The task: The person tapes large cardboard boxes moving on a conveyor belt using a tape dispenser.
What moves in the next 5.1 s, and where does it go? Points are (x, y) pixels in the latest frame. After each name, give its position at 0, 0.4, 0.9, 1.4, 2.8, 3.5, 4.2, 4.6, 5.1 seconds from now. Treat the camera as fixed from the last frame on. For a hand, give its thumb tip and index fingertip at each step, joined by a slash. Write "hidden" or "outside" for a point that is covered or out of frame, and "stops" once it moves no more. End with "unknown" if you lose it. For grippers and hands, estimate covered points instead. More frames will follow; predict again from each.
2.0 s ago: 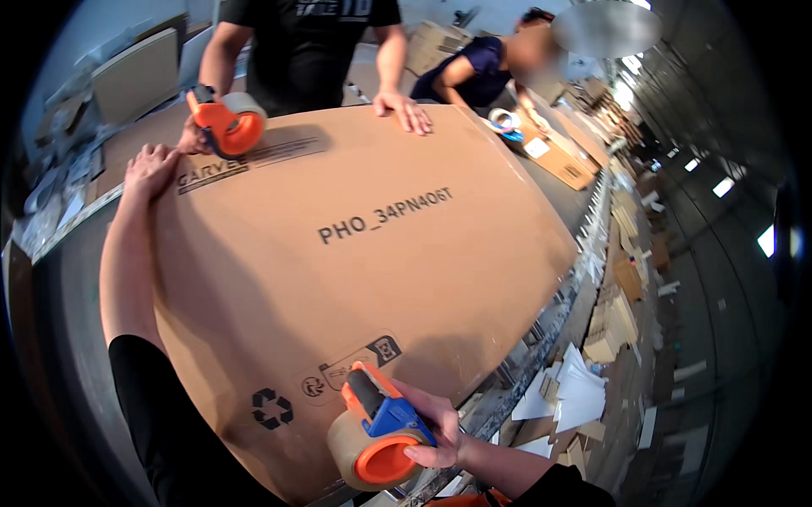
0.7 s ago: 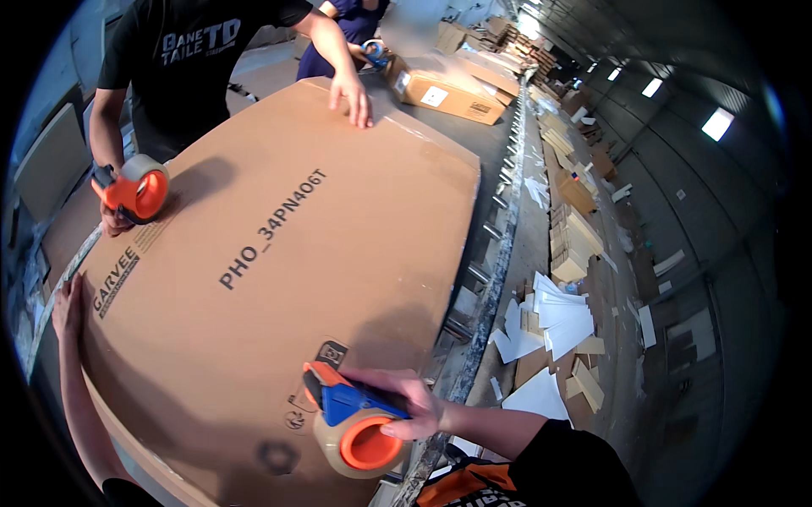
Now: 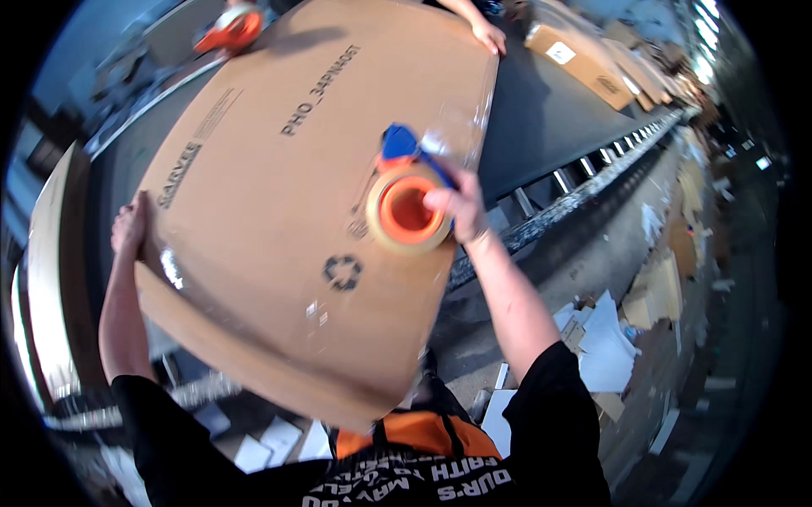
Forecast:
blue and orange tape dispenser: (409, 193) (445, 170) (413, 193) (413, 193) (413, 193) (382, 158) (490, 191) (527, 318) (524, 299)
large Garvee cardboard box: (317, 203) (317, 204) (360, 212) (363, 190) (355, 156) (324, 143) (313, 160) (332, 171) (347, 168)
left hand: (141, 194)/(128, 211) (215, 352)/(203, 376) (372, 351)/(353, 300) (358, 351)/(343, 301) (413, 274)/(443, 213) (430, 256)/(459, 206) (443, 259)/(452, 193) (428, 255)/(457, 193) (443, 265)/(486, 240)
right hand: (432, 200)/(412, 156) (460, 164)/(443, 140) (494, 259)/(486, 232) (503, 281)/(496, 269) (527, 239)/(509, 229) (372, 155)/(396, 95) (495, 175)/(488, 155) (553, 325)/(528, 293) (558, 309)/(530, 274)

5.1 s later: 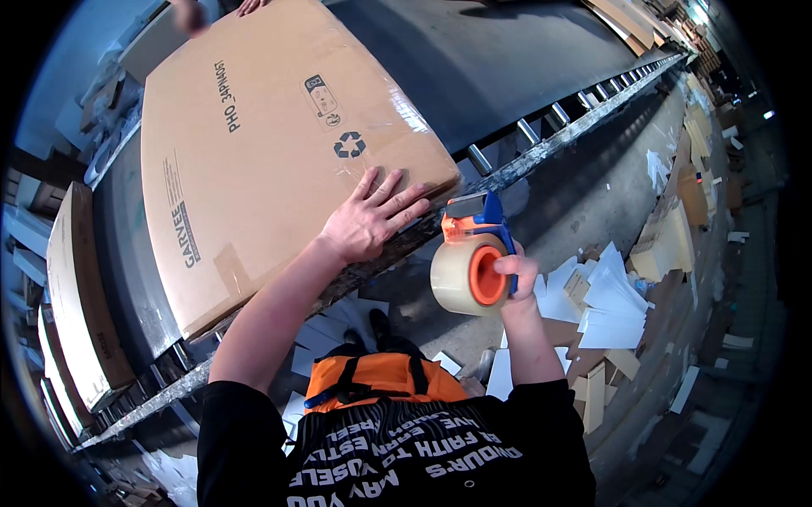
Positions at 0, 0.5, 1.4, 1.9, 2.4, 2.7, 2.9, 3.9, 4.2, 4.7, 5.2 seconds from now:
blue and orange tape dispenser: (473, 257) (477, 268) (480, 274) (461, 301) (438, 344) (461, 291) (460, 272) (464, 206) (446, 237) (460, 242) (184, 262)
large Garvee cardboard box: (279, 158) (290, 163) (290, 163) (290, 163) (290, 163) (284, 165) (290, 161) (268, 159) (271, 155) (262, 157) (219, 156)
left hand: (388, 230)/(424, 201) (442, 275)/(440, 245) (459, 275)/(464, 260) (428, 272)/(434, 269) (483, 220)/(470, 165) (337, 246)/(337, 185) (339, 241)/(342, 183) (374, 218)/(375, 149) (378, 214)/(399, 135) (236, 325)/(195, 271) (249, 313)/(208, 271)
right hand: (502, 266)/(470, 231) (485, 299)/(516, 231) (478, 298)/(525, 251) (466, 329)/(473, 300) (467, 349)/(437, 304) (482, 307)/(464, 273) (478, 292)/(458, 253) (452, 208)/(446, 187) (424, 233)/(431, 221) (468, 246)/(446, 198) (198, 254)/(196, 211)

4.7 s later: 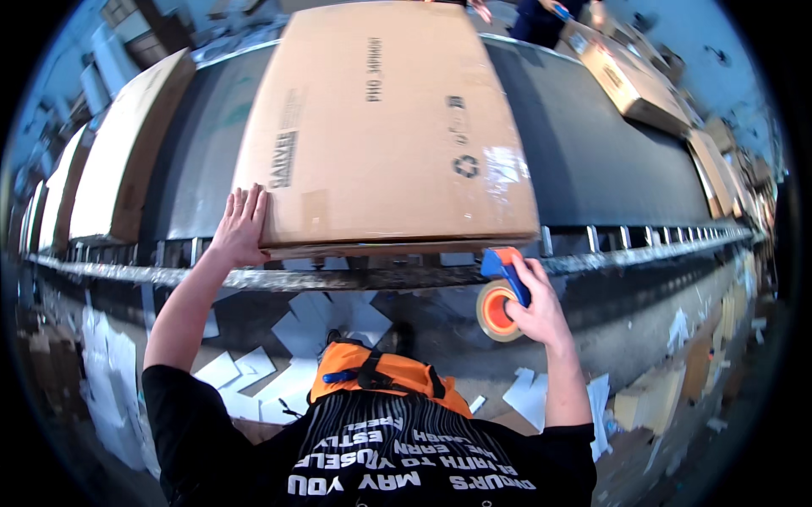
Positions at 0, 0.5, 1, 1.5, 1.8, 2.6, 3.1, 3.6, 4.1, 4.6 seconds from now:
blue and orange tape dispenser: (504, 297) (304, 174) (311, 286) (551, 284) (537, 296) (345, 272) (221, 237) (266, 295) (206, 225) (225, 246)
large Garvee cardboard box: (381, 139) (351, 116) (339, 129) (388, 138) (393, 136) (395, 136) (354, 144) (326, 163) (339, 170) (348, 158)
left hand: (271, 258)/(267, 192) (289, 255)/(277, 199) (285, 258)/(318, 221) (256, 260)/(287, 223) (245, 265)/(266, 224) (428, 252)/(431, 244) (256, 245)/(268, 250) (242, 253)/(281, 255) (253, 244)/(281, 258) (248, 251)/(277, 255)
right hand: (508, 303)/(511, 257) (300, 177)/(317, 144) (299, 300)/(312, 288) (556, 292)/(561, 258) (545, 299)/(535, 278) (346, 282)/(378, 264) (212, 237)/(235, 228) (253, 299)/(275, 282) (205, 227)/(222, 215) (220, 247)/(239, 239)

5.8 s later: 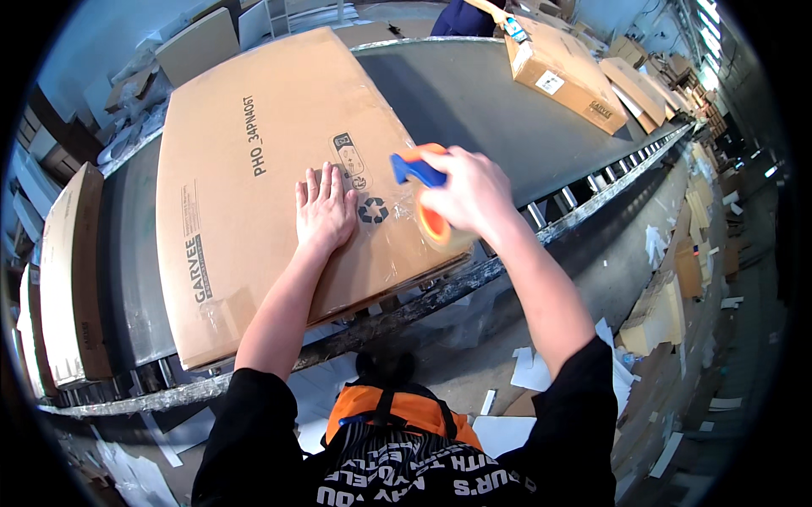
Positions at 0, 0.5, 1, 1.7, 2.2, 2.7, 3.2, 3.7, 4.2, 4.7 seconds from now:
blue and orange tape dispenser: (431, 196) (440, 311) (515, 220) (498, 304) (490, 247) (453, 341) (599, 346) (636, 306) (631, 324) (651, 263)
large Garvee cardboard box: (292, 190) (292, 196) (295, 190) (292, 183) (296, 181) (300, 173) (296, 122) (296, 122) hidden hidden
left hand: (351, 194)/(330, 170) (421, 249)/(414, 203) (438, 276)/(413, 202) (408, 288)/(408, 218) (390, 295)/(419, 231) (434, 273)/(422, 252) (466, 224)/(444, 198) (572, 267)/(559, 252) (637, 225)/(634, 218) (659, 192)/(653, 185)
right hand: (436, 197)/(436, 170) (432, 321)/(436, 308) (510, 235)/(486, 210) (488, 324)/(462, 307) (473, 262)/(442, 245) (428, 358)/(401, 343) (592, 348)/(600, 339) (626, 312)/(632, 304) (628, 323)/(627, 324) (639, 302)/(635, 312)

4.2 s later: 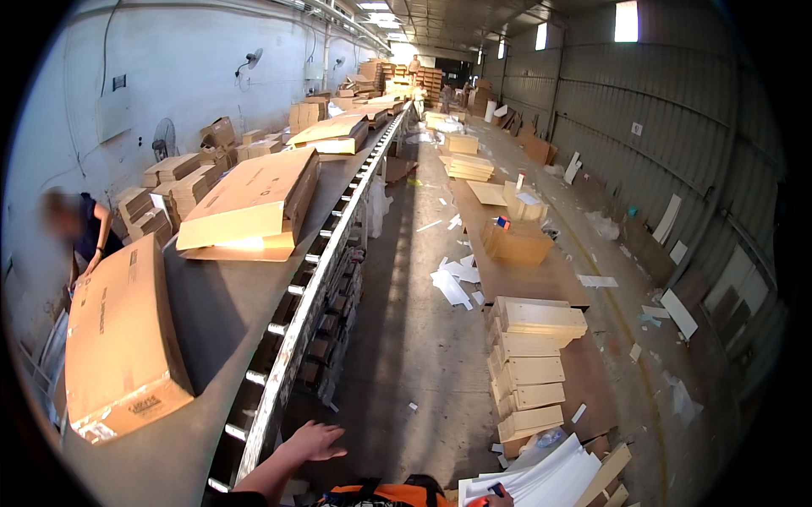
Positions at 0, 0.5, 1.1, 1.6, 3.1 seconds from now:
blue and orange tape dispenser: (488, 498) (453, 383) (420, 279) (370, 198) (352, 154)
large Garvee cardboard box with loose flaps: (251, 203) (251, 203) (251, 203) (271, 196) (292, 191)
left hand: (347, 456)/(342, 433) (358, 325)/(345, 318) (309, 241)/(296, 231) (301, 244)/(279, 230) (303, 258)/(305, 256)
right hand: (485, 497)/(486, 493) (486, 429)/(495, 434) (427, 269)/(428, 269) (374, 194)/(372, 197) (339, 200)/(341, 200)

